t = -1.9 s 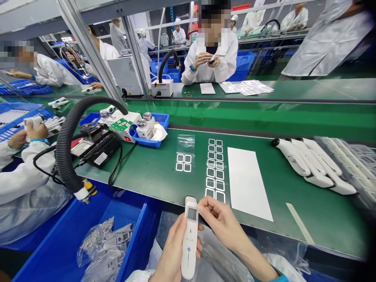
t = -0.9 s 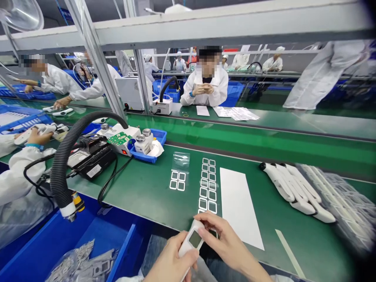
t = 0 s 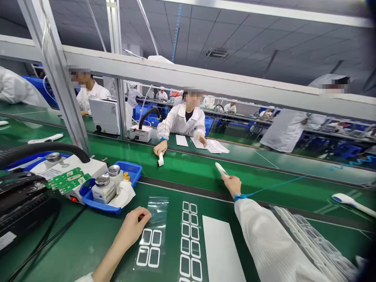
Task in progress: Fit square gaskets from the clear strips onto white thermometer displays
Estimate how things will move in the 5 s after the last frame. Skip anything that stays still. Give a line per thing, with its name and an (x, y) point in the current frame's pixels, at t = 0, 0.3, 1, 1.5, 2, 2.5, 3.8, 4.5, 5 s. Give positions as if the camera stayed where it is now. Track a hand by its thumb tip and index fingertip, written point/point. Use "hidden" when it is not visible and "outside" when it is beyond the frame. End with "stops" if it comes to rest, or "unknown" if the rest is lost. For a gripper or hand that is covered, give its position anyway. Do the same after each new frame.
white thermometer: hidden hidden hidden hidden hidden (258, 241) outside hidden outside
square white gasket: (156, 238) (156, 238) (157, 230) (152, 230) (197, 202) (230, 182) outside outside outside
short clear gasket strip: (152, 233) (152, 230) (151, 227) (148, 226) (149, 227) (149, 221) stops
left hand: (152, 212)/(150, 220) (151, 207)/(148, 214) (149, 209)/(147, 213) (147, 207)/(145, 212) (147, 210)/(145, 211) (130, 216)/(130, 206) outside unknown

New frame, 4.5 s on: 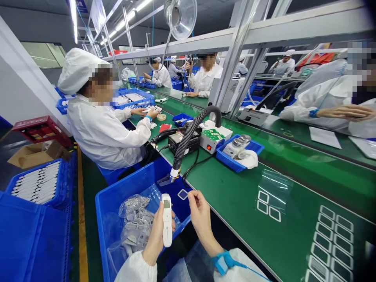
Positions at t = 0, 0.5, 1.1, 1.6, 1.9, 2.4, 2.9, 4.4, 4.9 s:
white thermometer: (167, 220) (257, 264) outside outside outside outside outside outside outside
square white gasket: (183, 194) (253, 205) (337, 239) (346, 240) (343, 238) (306, 232) (290, 228) stops
white wiping cloth: (248, 159) (248, 159) (253, 158) (226, 141) (230, 147) (247, 200) (273, 263) (275, 281) (273, 260)
left hand: (165, 199)/(172, 205) (248, 240)/(261, 265) (262, 156)/(258, 157) (243, 130)/(238, 133) (246, 142)/(241, 143) (266, 195)/(269, 193) (290, 280)/outside (289, 281)/outside (281, 262)/(318, 277)
right hand: (190, 192)/(188, 197) (263, 212)/(260, 211) (354, 252)/(345, 250) (361, 253)/(350, 249) (358, 252)/(349, 249) (327, 238)/(312, 246) (304, 232)/(296, 245) (306, 233)/(298, 249) (304, 231)/(297, 245)

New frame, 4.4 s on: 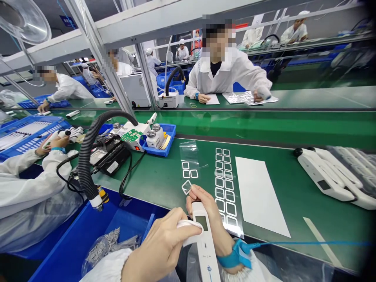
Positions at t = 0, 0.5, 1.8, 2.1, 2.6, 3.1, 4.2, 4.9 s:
white thermometer: (205, 244) (206, 240) (208, 239) (209, 238) (208, 238) (200, 237) (108, 242) (142, 252)
square white gasket: (187, 187) (189, 184) (194, 183) (195, 183) (194, 183) (188, 183) (100, 223) (161, 222)
white wiping cloth: (190, 231) (186, 217) (159, 158) (156, 141) (159, 145) (156, 147) stops
left hand: (185, 231)/(201, 232) (180, 220)/(196, 213) (155, 152)/(159, 149) (156, 138)/(158, 139) (158, 138)/(160, 136) (158, 168)/(159, 172) (96, 229)/(112, 226) (131, 232)/(149, 231)
right hand: (192, 184)/(194, 197) (193, 182)/(195, 194) (197, 181)/(200, 194) (198, 181)/(201, 193) (197, 181)/(200, 193) (191, 181)/(194, 193) (104, 216)/(105, 222) (164, 214)/(170, 220)

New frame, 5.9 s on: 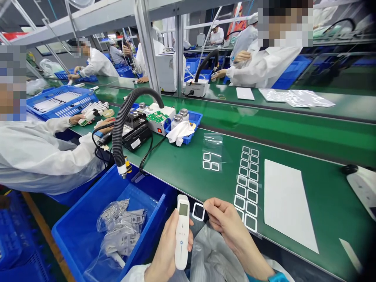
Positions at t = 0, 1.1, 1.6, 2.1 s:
white thermometer: (182, 232) (192, 234) (207, 238) (253, 197)
square white gasket: (199, 211) (195, 210) (211, 218) (259, 184)
left hand: (177, 208)/(190, 223) (190, 208)/(200, 226) (223, 226)/(217, 232) (274, 204)/(261, 197)
right hand: (203, 200)/(209, 211) (207, 215)/(197, 203) (217, 207)/(210, 201) (321, 223)/(311, 224)

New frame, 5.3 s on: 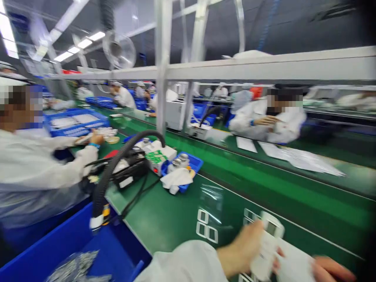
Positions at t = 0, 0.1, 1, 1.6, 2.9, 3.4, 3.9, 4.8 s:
white thermometer: hidden (268, 249) (289, 274) (287, 274) outside (275, 270) (246, 211) (224, 167)
square white gasket: hidden (272, 230) (296, 254) (295, 256) (298, 266) (289, 271) hidden hidden

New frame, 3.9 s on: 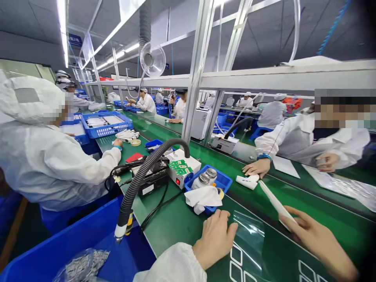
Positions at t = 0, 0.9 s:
white thermometer: (303, 264) (259, 191)
left hand: (234, 222)/(233, 218) (235, 228)/(235, 234)

